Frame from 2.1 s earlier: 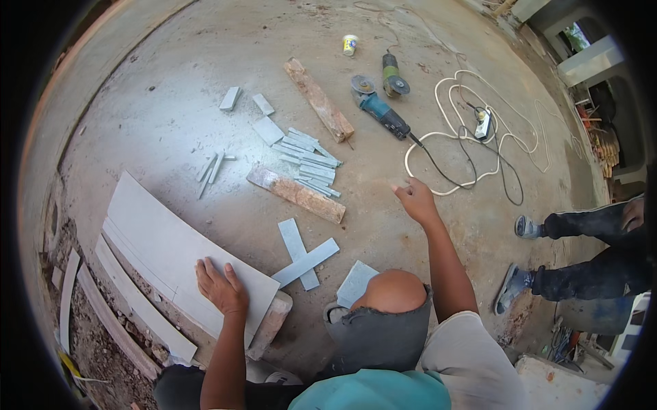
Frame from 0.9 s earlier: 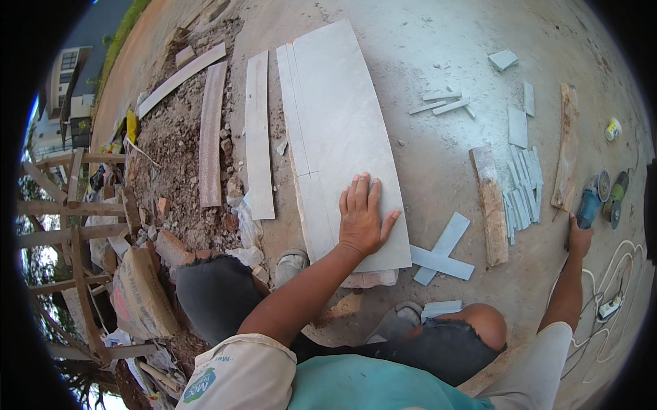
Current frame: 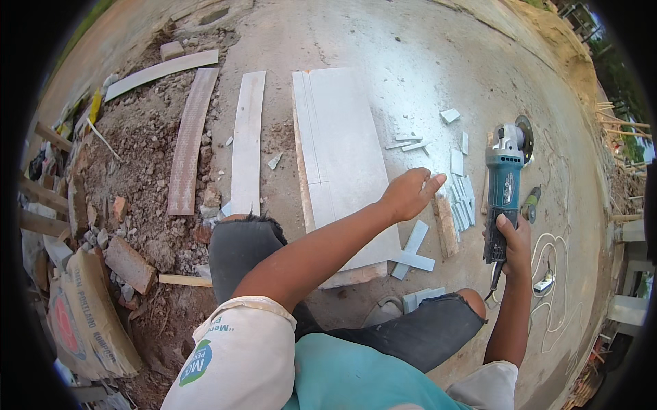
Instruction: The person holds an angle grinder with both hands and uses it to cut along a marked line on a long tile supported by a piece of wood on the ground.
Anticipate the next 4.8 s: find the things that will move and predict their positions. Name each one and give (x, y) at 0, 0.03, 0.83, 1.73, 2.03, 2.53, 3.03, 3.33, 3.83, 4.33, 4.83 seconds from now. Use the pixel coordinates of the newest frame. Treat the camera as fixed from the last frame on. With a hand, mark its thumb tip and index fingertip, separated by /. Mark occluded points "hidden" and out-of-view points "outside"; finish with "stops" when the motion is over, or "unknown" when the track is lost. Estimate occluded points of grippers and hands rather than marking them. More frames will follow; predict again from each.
teal angle grinder: (505, 187) (499, 179) (361, 124) (356, 149) (357, 162) (345, 153) stops
left hand: (445, 187)/(427, 174) (450, 186)/(431, 172) (406, 130)/(409, 136) (377, 147)/(368, 148) (379, 155)/(369, 158) (364, 147)/(358, 152) stops
right hand: (501, 215)/(494, 215) (496, 209)/(488, 209) (375, 180)/(394, 176) (345, 183)/(358, 171) (347, 192)/(358, 181) (336, 186)/(348, 173) stops

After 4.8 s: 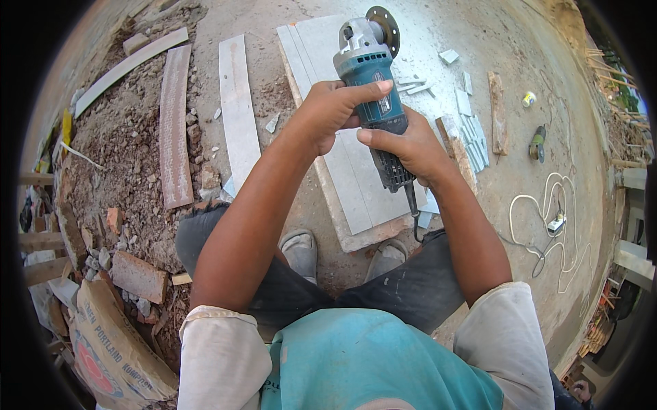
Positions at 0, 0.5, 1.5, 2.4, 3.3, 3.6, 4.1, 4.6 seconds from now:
teal angle grinder: (377, 96) (385, 95) (396, 85) (435, 75) stops
left hand: (387, 86)/(372, 95) (399, 92)/(381, 91) (375, 75)/(376, 90) (421, 155)/(414, 165) (421, 155)/(414, 168) stops
right hand: (362, 136)/(369, 122) (366, 136)/(374, 116) (375, 115)/(382, 106) (411, 90)/(416, 94) stops

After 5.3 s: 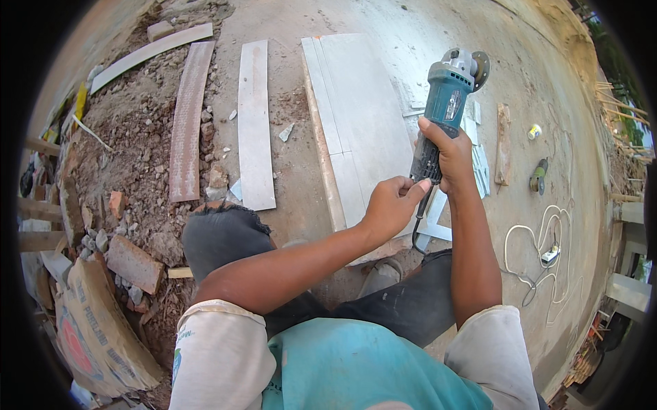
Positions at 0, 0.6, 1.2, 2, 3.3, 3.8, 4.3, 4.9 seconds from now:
teal angle grinder: (446, 107) (449, 109) (447, 108) (442, 109) (441, 109) (453, 112) (466, 115) (456, 115)
left hand: (427, 182)/(418, 194) (425, 202)/(403, 197) (429, 241)/(411, 216) (428, 243)/(413, 222) (422, 189)/(405, 181) (324, 158)/(327, 134) (328, 172)/(342, 155) (414, 205)/(404, 179)
right hand: (422, 120)/(427, 124) (424, 121)/(429, 123) (423, 125)/(428, 125) (420, 125)/(425, 127) (420, 126)/(425, 128) (431, 128)/(436, 129) (444, 130)/(446, 131) (434, 131)/(436, 133)

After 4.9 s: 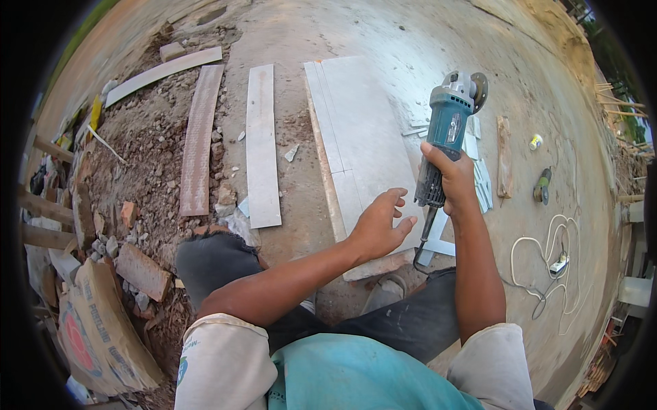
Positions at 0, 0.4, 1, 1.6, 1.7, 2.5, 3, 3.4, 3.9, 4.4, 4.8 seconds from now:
teal angle grinder: (448, 128) (430, 127) (436, 125) (441, 124) (440, 125) (438, 128) (440, 128) (440, 127) (443, 127) (441, 128) (460, 131)
left hand: (411, 218)/(402, 194) (417, 210)/(403, 195) (415, 196)/(402, 194) (420, 193)/(406, 192) (420, 193)/(407, 193) (420, 197)/(410, 197) (422, 198)/(411, 197) (422, 198)/(412, 198) (422, 197)/(411, 197) (423, 197)/(413, 196) (364, 260)/(350, 218)
right hand: (426, 146)/(430, 148) (408, 148)/(415, 148) (413, 140)/(419, 145) (421, 139)/(425, 145) (420, 140)/(424, 146) (418, 143)/(423, 149) (420, 143)/(425, 148) (420, 143)/(426, 147) (421, 142)/(426, 149) (421, 144)/(427, 148) (441, 144)/(444, 151)

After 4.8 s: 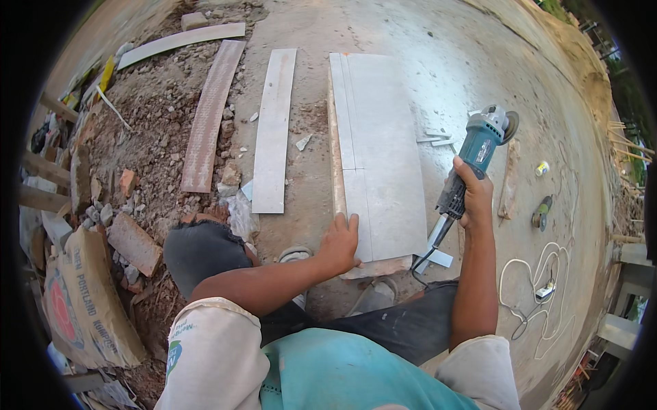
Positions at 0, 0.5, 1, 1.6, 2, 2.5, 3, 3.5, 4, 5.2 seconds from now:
teal angle grinder: (477, 151) (479, 153) (434, 123) (339, 71) (331, 67) stops
wide gray tile with marked lines: (379, 151) (380, 153) (374, 153) (390, 121) stops
left hand: (361, 260)/(354, 217) (361, 214)/(344, 182) (341, 183)/(327, 183) (345, 188)/(331, 187) stops
right hand: (458, 160)/(458, 166) (457, 162)/(459, 167) (414, 143)/(421, 143) (321, 86)/(337, 91) (314, 83)/(332, 90) stops

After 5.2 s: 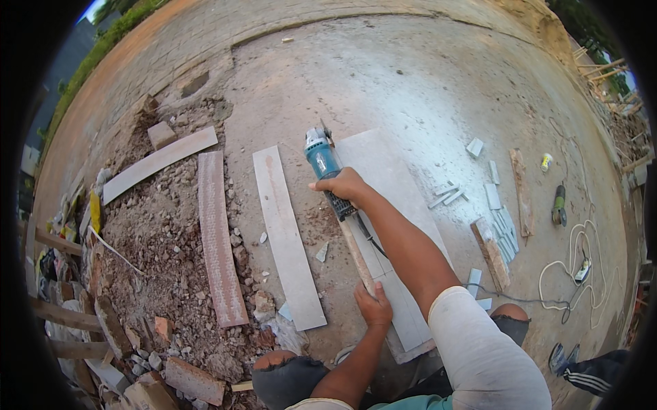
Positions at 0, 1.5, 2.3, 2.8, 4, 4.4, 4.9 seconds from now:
teal angle grinder: (324, 164) (329, 176) (333, 185) (334, 190) (342, 206) (346, 212) (349, 220)
wide gray tile with marked lines: (397, 204) (403, 212) (403, 214) (403, 216) (404, 225) (406, 228) (405, 231)
left hand: (379, 284)/(360, 280) (378, 283)/(366, 269) (377, 281)/(364, 268) (377, 280)/(365, 267) (373, 279)/(362, 264) (375, 278)/(364, 265) (373, 278)/(368, 271)
right hand: (313, 188)/(332, 187) (319, 201)/(336, 200) (322, 212)/(339, 210) (325, 218)/(343, 216) (333, 235)/(348, 228) (336, 241)/(351, 236) (339, 249)/(354, 244)

